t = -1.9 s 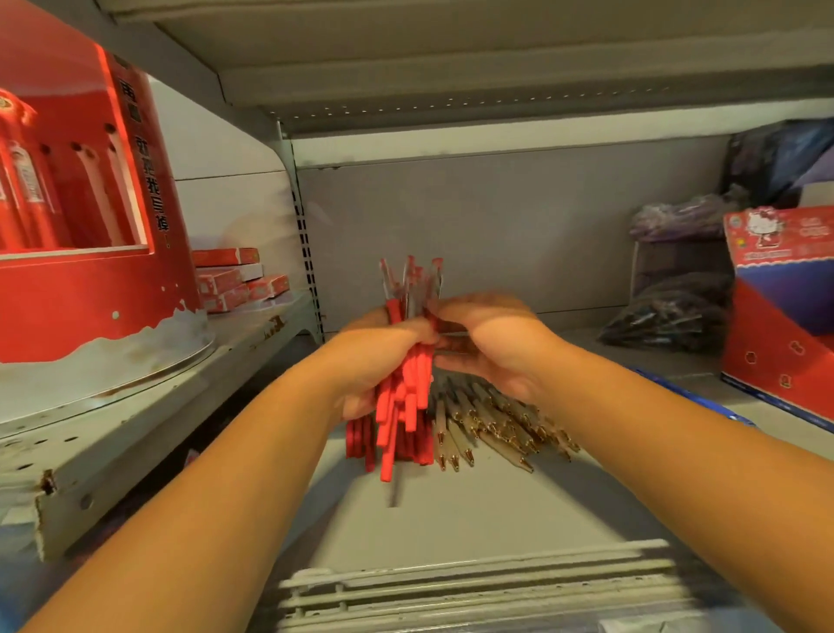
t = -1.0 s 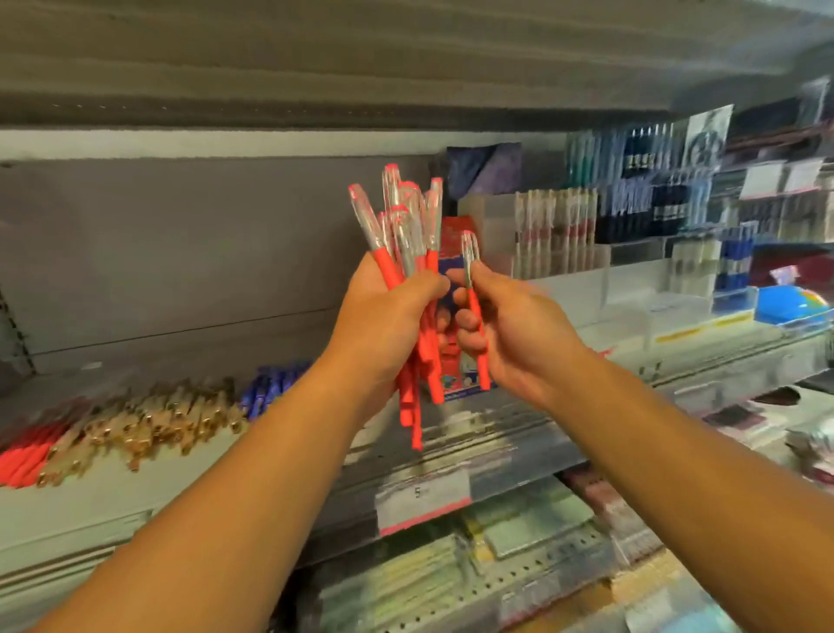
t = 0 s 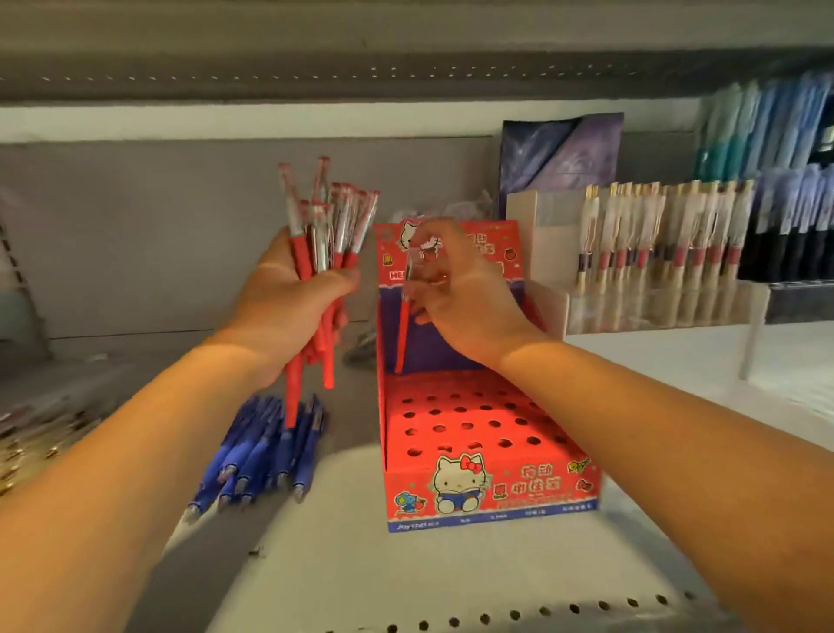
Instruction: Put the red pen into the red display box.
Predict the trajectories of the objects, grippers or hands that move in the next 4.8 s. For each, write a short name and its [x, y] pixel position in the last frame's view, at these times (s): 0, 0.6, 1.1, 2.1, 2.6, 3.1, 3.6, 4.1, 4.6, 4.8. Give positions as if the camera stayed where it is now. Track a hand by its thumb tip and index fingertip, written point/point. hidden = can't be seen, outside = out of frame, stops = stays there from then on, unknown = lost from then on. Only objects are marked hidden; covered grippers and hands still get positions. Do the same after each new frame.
bunch of red pens: [317, 281] [342, 316] [356, 316] [348, 304] [350, 311] [354, 310] [358, 315] [348, 324] stops
red pen: [405, 311] [398, 335] [399, 344] stops
red pen: hidden hidden [388, 304] [435, 317] [431, 319] [423, 332] [424, 339] stops
red pen: hidden hidden hidden hidden hidden hidden hidden [421, 292] [452, 325] [452, 331]
left hand: [356, 274]/[343, 251] [376, 302]/[370, 282] [385, 301]/[384, 283] [383, 292]/[378, 273] [385, 296]/[379, 285] [390, 295]/[385, 291] [394, 299]/[390, 294] [386, 298]/[380, 293] stops
right hand: [415, 287]/[408, 245] [410, 321]/[385, 298] [399, 273]/[393, 272] [445, 296]/[433, 250] [437, 299]/[427, 256] [439, 316]/[413, 274] [428, 253]/[423, 250] [463, 225]/[465, 234] [456, 251]/[470, 255] [449, 272]/[462, 268]

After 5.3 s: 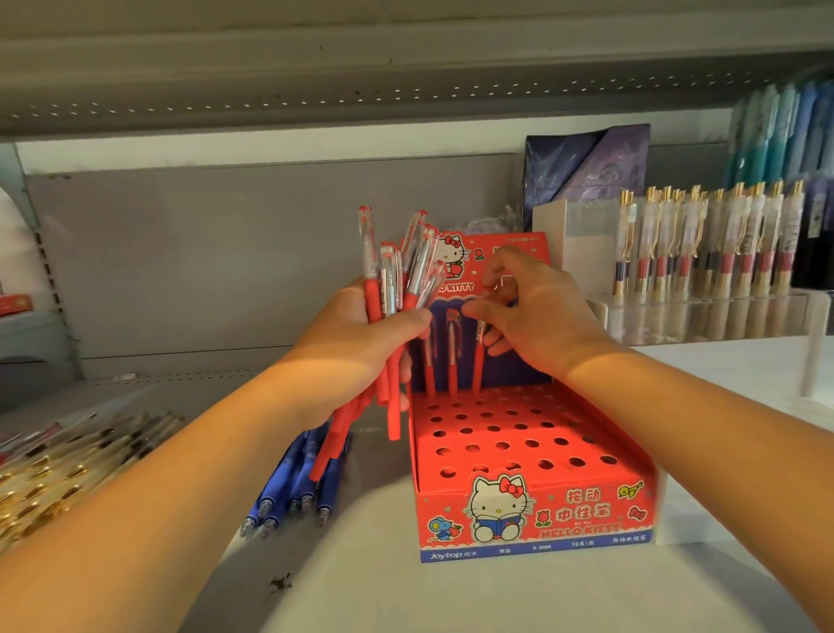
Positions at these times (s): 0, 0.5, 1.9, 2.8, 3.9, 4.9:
red pen: hidden hidden [502, 332] [502, 352] stops
left hand: [424, 310]/[416, 318] [428, 312]/[424, 328] [430, 320]/[424, 328] [431, 317]/[426, 339] [422, 317]/[421, 336] [426, 320]/[423, 343]
right hand: [468, 301]/[483, 287] [473, 271]/[459, 273] [488, 266]/[484, 253] [481, 287]/[467, 277] [508, 270]/[482, 256] [529, 301]/[512, 270]

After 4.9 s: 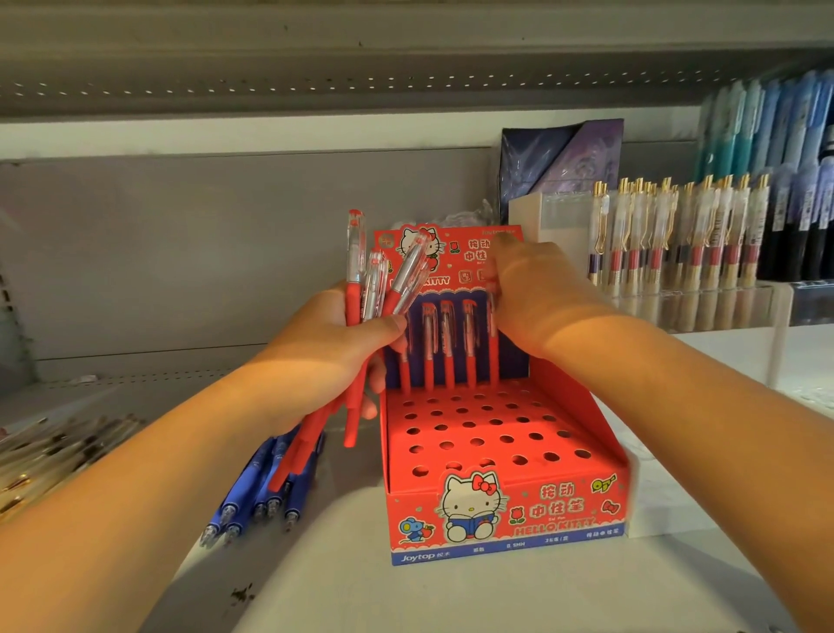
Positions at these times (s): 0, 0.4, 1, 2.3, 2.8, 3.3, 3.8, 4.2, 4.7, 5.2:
bunch of red pens: [361, 337] [360, 333] [363, 329] [360, 338] [359, 338] [362, 345] [356, 348] [332, 338] [332, 339] [342, 334]
red pen: hidden hidden [401, 321] [510, 335] [518, 339] [519, 344] [515, 360] stops
red pen: hidden hidden hidden hidden hidden hidden [400, 311] [425, 297] [423, 341] [404, 359]
left hand: [399, 314]/[396, 338] [400, 311]/[396, 338] [411, 307]/[416, 320] [400, 319]/[400, 333] [399, 318]/[399, 339] [406, 331]/[404, 339] [410, 332]/[406, 349] [382, 303]/[376, 306] [377, 277]/[361, 284] [390, 285]/[386, 305]
right hand: [505, 294]/[488, 263] [498, 285]/[490, 272] [426, 264]/[429, 252] [516, 279]/[507, 261] [530, 270]/[524, 251] [527, 290]/[511, 275] [410, 275]/[414, 263] [463, 249]/[481, 226] [430, 301]/[429, 277] [417, 323]/[387, 306]

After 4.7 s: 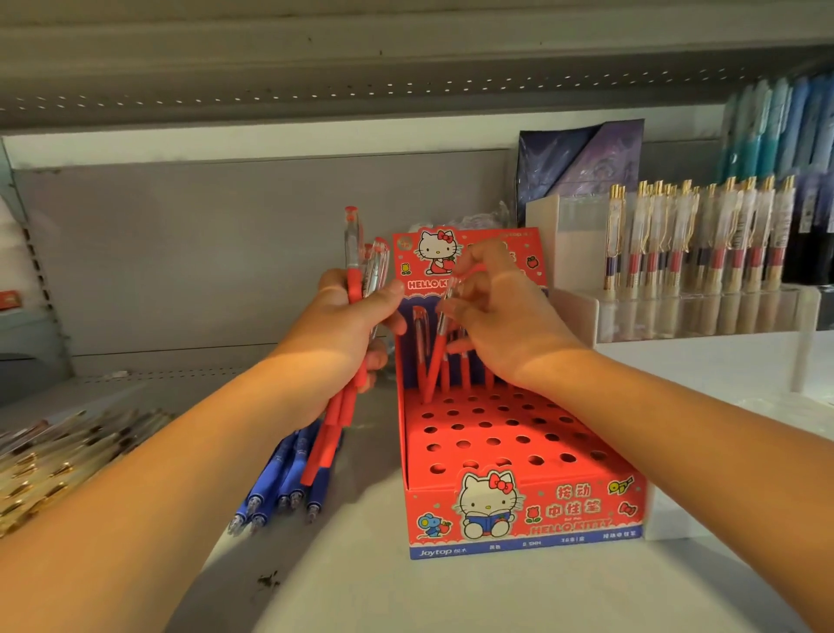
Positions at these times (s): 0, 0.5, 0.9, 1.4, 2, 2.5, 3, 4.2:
bunch of red pens: [352, 339] [362, 334] [365, 334] [349, 335] [353, 330] [359, 326] [361, 314] [354, 291]
red pen: [440, 342] [422, 360] stops
red pen: hidden hidden [387, 350] [443, 288] [455, 330] [466, 330] [446, 356] [445, 355]
left hand: [396, 279]/[381, 286] [409, 287]/[404, 306] [408, 275]/[407, 305] [384, 283]/[382, 294] [381, 314]/[383, 296] [397, 290]/[397, 282] [395, 273]/[394, 273] [392, 256]/[396, 261]
right hand: [447, 303]/[446, 280] [434, 324]/[405, 307] [414, 307]/[406, 288] [490, 229]/[488, 208] [466, 262]/[454, 246] [486, 266]/[473, 254] [448, 320]/[437, 313] [447, 260]/[451, 242]

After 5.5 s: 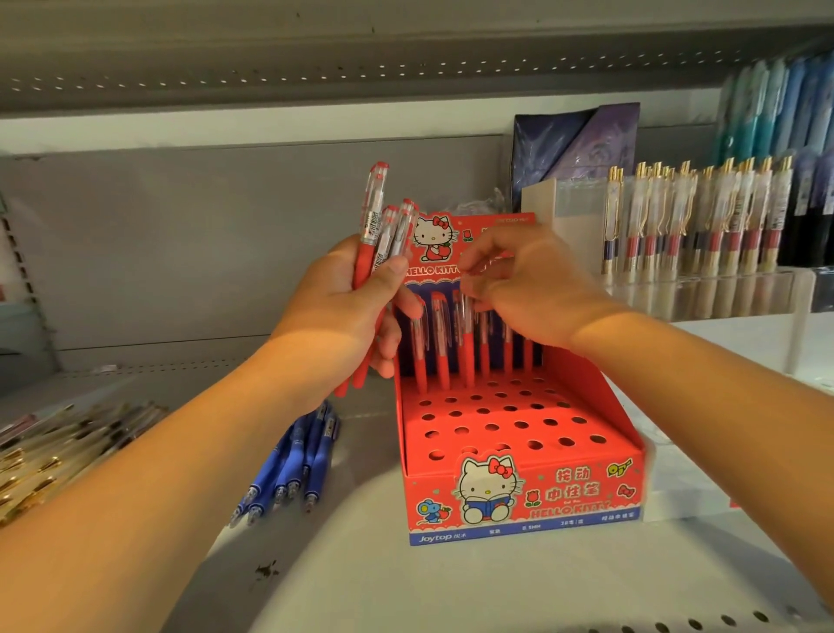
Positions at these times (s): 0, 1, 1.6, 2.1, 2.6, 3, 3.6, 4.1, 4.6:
bunch of red pens: [370, 277] [371, 277] [372, 281] [373, 281] [387, 287] [389, 271] hidden hidden hidden
red pen: hidden [454, 267] [488, 309] [489, 336] stops
red pen: hidden hidden hidden hidden hidden [411, 306] [513, 302] [513, 325] [514, 335]
red pen: hidden hidden hidden hidden hidden hidden [358, 269] [400, 267] [426, 279]
left hand: [398, 254]/[410, 261] [409, 254]/[423, 264] [395, 259]/[398, 266] [401, 266]/[412, 275] [415, 264]/[423, 272] [428, 267]/[439, 276] [355, 266]/[367, 283] [405, 287]/[425, 268] [423, 299]/[431, 273]
right hand: [464, 284]/[458, 275] [486, 202]/[482, 192] [485, 246]/[463, 233] [497, 290]/[473, 283] [482, 267]/[467, 258] [440, 247]/[441, 224] [508, 236]/[483, 218] [517, 270]/[495, 244] [496, 239]/[473, 230]

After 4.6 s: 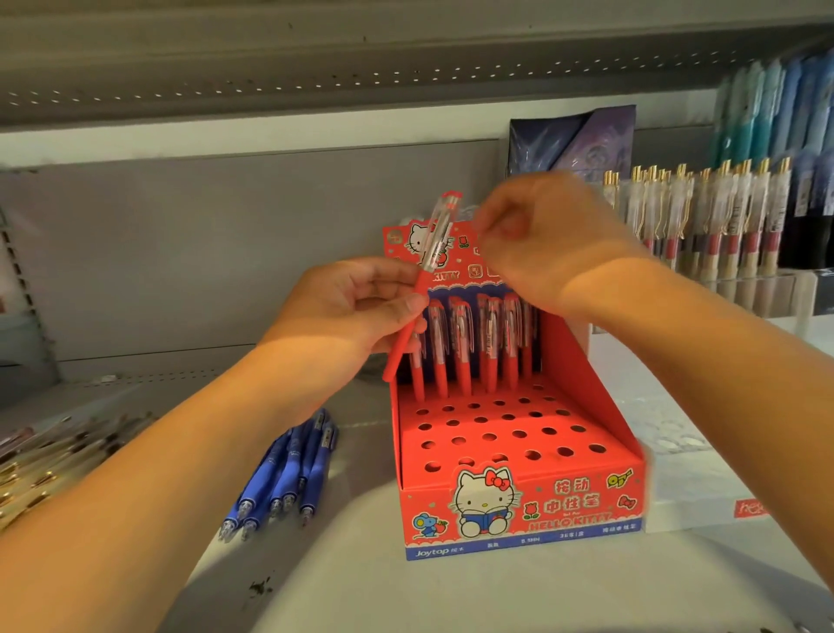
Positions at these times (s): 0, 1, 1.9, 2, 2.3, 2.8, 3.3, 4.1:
red pen: [421, 287] [516, 301] [526, 320] [530, 324] [537, 335] [533, 342] hidden hidden
left hand: [418, 308]/[426, 281] [399, 329]/[380, 307] [400, 380]/[422, 355] [399, 380]/[423, 355] [399, 380]/[421, 355] [401, 381]/[421, 351] [343, 347]/[326, 353] outside
right hand: [491, 246]/[468, 237] [506, 222]/[480, 209] [525, 259]/[498, 248] [527, 265]/[506, 252] [550, 281]/[529, 243] [538, 297]/[523, 280] [392, 313]/[380, 290] outside/[1, 422]

